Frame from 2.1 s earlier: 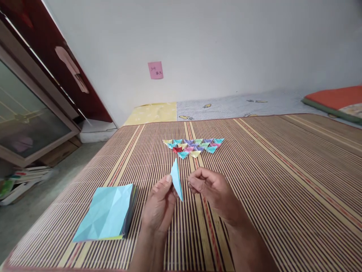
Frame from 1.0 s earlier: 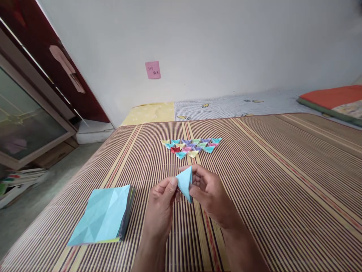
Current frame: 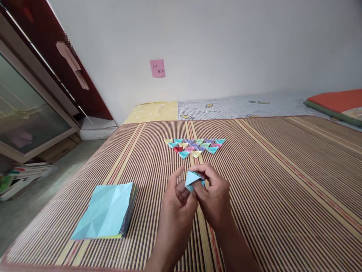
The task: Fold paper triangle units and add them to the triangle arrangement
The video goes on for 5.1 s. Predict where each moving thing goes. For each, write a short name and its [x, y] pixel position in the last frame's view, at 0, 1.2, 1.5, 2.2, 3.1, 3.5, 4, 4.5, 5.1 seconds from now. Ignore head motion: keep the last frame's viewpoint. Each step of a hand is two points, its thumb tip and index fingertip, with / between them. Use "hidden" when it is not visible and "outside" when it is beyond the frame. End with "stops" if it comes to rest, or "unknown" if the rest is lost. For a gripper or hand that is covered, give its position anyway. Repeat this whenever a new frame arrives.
folded light blue paper: [193, 180] [190, 184] [197, 185] [196, 177] [193, 178] [196, 179] [196, 181] [197, 179] [198, 192]
left hand: [202, 190]/[189, 169] [195, 186]/[187, 184] [193, 180]/[196, 180] [194, 179]/[188, 185] [195, 182]/[190, 187] [193, 183]/[189, 188] [196, 180]/[196, 190] [201, 187]/[196, 194] [197, 193]/[192, 205]
right hand: [196, 178]/[191, 174] [198, 172]/[191, 172] [198, 169]/[198, 179] [203, 165]/[200, 171] [199, 164]/[197, 173] [189, 171]/[190, 177] [190, 172]/[193, 180] [190, 171]/[194, 181] [196, 185]/[193, 191]

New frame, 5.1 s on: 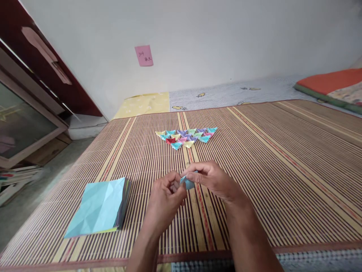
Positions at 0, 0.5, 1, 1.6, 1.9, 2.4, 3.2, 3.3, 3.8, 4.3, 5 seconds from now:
folded light blue paper: [188, 181] [181, 167] [182, 171] [179, 171] [178, 172] [180, 172] [181, 174] [182, 174] [184, 174] [171, 171] [175, 175]
left hand: [187, 182]/[183, 193] [182, 171]/[180, 183] [178, 173]/[178, 171] [173, 171]/[177, 166] [171, 172]/[174, 171] [171, 170]/[173, 178] [176, 172]/[174, 178] [179, 172]/[176, 178] [185, 175]/[181, 183] [173, 170]/[166, 182] [181, 176]/[178, 183]
right hand: [186, 174]/[183, 180] [176, 164]/[180, 173] [179, 165]/[178, 177] [175, 167]/[174, 175] [174, 167]/[178, 179] [175, 169]/[180, 181] [174, 167]/[180, 176] [176, 166]/[181, 175] [174, 165]/[179, 172] [173, 168]/[180, 179] [176, 169]/[179, 176]

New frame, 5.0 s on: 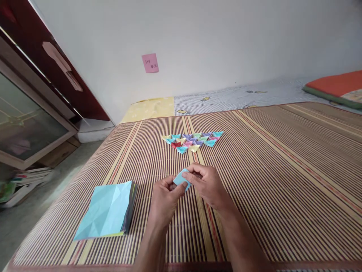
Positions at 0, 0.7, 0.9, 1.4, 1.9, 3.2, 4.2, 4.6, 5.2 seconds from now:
folded light blue paper: [182, 179] [183, 173] [178, 171] [190, 175] [191, 178] [175, 169] [176, 174] [178, 175] [178, 177]
left hand: [188, 181]/[185, 187] [188, 181]/[185, 187] [183, 177]/[181, 185] [194, 182]/[190, 192] [197, 184]/[194, 194] [173, 178]/[171, 169] [171, 175]/[173, 174] [173, 174]/[175, 175] [174, 173]/[175, 176]
right hand: [183, 173]/[186, 180] [187, 165]/[190, 177] [184, 172]/[191, 182] [181, 172]/[192, 181] [184, 168]/[187, 177] [184, 176]/[179, 166] [184, 176]/[182, 172] [184, 173]/[182, 177] [181, 173]/[183, 178]

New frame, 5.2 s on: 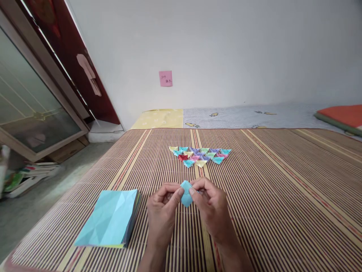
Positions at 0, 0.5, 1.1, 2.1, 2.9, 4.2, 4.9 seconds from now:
folded light blue paper: [186, 193] [190, 197] [190, 197] [192, 200] [198, 201] [196, 185] [186, 186]
left hand: [183, 188]/[183, 191] [188, 190]/[184, 181] [188, 190]/[188, 193] [187, 189]/[188, 196] [194, 191]/[189, 198] [194, 190]/[196, 200] [182, 186]/[183, 188]
right hand: [190, 189]/[192, 195] [192, 191]/[194, 199] [190, 190]/[188, 190] [190, 185]/[192, 193] [196, 184]/[200, 198] [193, 186]/[196, 195] [191, 187]/[188, 190]

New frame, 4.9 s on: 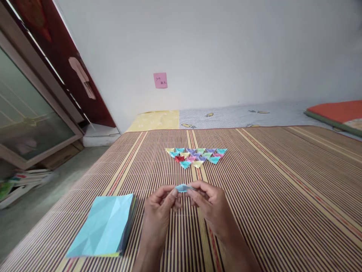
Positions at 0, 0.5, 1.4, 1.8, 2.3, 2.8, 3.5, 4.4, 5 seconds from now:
folded light blue paper: [183, 188] [182, 186] [181, 202] [187, 200] [185, 193] [178, 187] [180, 192] [183, 190] [181, 189]
left hand: [178, 189]/[180, 190] [179, 190]/[177, 193] [181, 191]/[180, 194] [184, 191]/[185, 200] [180, 189]/[181, 195] [176, 187]/[175, 191] [178, 188]/[176, 195] [183, 192]/[177, 192] [185, 191]/[178, 191]
right hand: [188, 189]/[185, 192] [187, 187]/[187, 192] [185, 193]/[186, 196] [190, 186]/[195, 201] [183, 190]/[189, 204] [180, 195]/[185, 212] [186, 191]/[185, 199] [191, 191]/[183, 189] [188, 192]/[181, 192]

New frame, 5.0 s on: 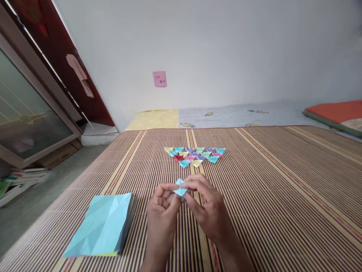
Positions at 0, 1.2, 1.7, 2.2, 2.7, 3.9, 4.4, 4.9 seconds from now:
folded light blue paper: [180, 188] [181, 193] [184, 197] [188, 200] [183, 190] [187, 185] [179, 187] [178, 187]
left hand: [184, 191]/[177, 190] [182, 191]/[175, 188] [182, 190]/[182, 196] [189, 195]/[185, 201] [186, 194]/[184, 203] [181, 188]/[178, 184] [176, 189]/[178, 187] [175, 190]/[173, 191]
right hand: [187, 191]/[180, 191] [187, 189]/[187, 196] [186, 189]/[186, 193] [189, 188]/[194, 204] [186, 188]/[190, 199] [190, 187]/[191, 198] [186, 190]/[181, 192] [186, 191]/[185, 198]

